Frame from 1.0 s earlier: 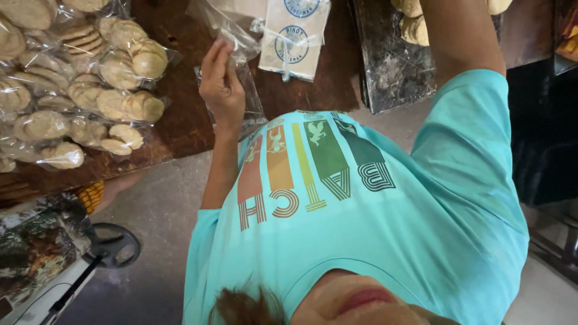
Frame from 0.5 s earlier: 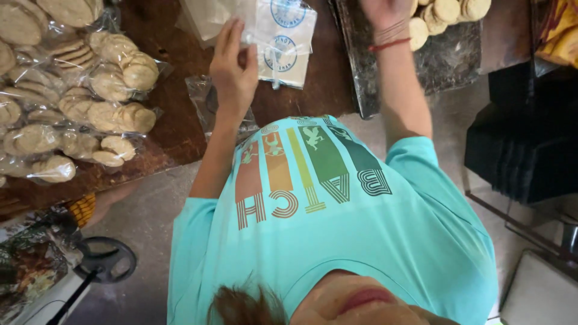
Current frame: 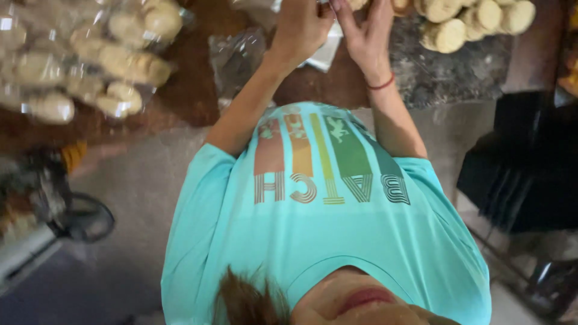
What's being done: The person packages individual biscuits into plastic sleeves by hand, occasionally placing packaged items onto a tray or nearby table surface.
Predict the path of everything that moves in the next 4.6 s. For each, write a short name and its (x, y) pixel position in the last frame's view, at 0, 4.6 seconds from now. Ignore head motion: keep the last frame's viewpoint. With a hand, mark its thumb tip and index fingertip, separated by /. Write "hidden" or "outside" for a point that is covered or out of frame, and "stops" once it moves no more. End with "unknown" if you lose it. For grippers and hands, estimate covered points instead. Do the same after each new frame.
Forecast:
left hand: (328, 8)/(326, 4) (299, 10)/(289, 24)
right hand: (342, 5)/outside (317, 28)/(327, 22)

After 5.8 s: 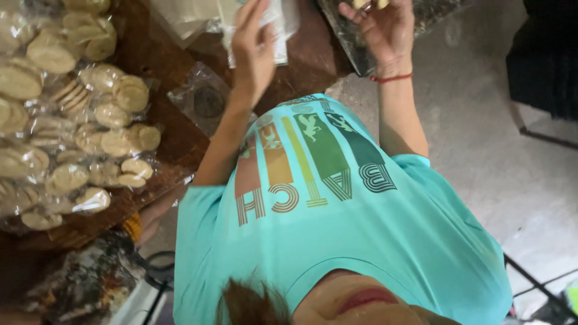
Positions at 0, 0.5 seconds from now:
clear plastic sleeve: (275, 16) (278, 4)
small stack of round biscuits: (370, 4) (297, 2)
left hand: (268, 26)/(264, 1) (282, 14)/outside
right hand: outside (301, 14)/outside

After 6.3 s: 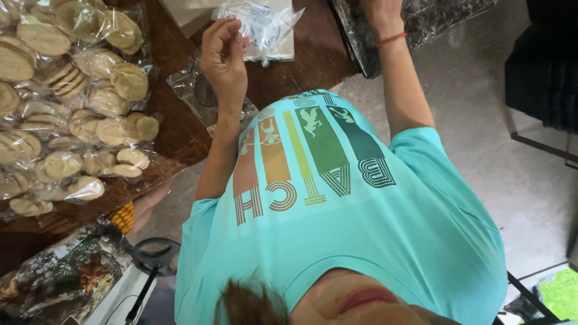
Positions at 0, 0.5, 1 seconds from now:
clear plastic sleeve: (260, 23) (255, 22) (274, 19)
left hand: (239, 33)/(239, 25) (233, 34)/(221, 17) (259, 23)/(245, 2)

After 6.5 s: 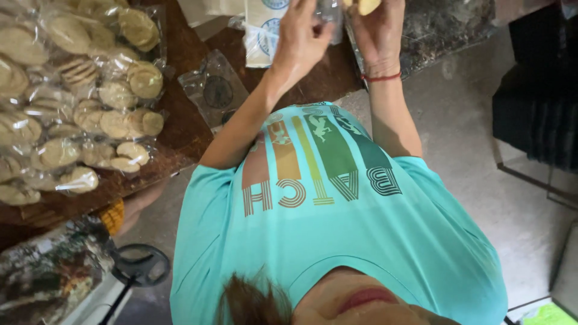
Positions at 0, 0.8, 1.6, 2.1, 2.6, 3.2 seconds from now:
clear plastic sleeve: (330, 18) (309, 8) (270, 35) hidden hidden hidden
small stack of round biscuits: (363, 5) (312, 5) (270, 33) hidden hidden hidden
left hand: (332, 21)/outside (305, 26)/outside (277, 45)/(273, 30) unknown
right hand: outside (306, 22)/outside (312, 18)/(313, 9) (289, 48)/(288, 20) (321, 38)/(317, 26) (326, 36)/(324, 19)

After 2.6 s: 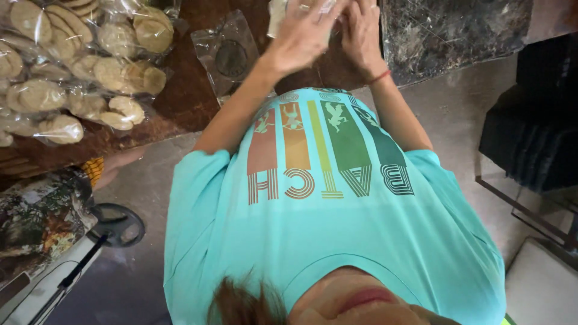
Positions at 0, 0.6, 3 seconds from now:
clear plastic sleeve: hidden (343, 14) outside
left hand: (322, 26)/outside outside/(319, 4) outside
right hand: (346, 19)/(344, 5) (358, 17)/outside outside

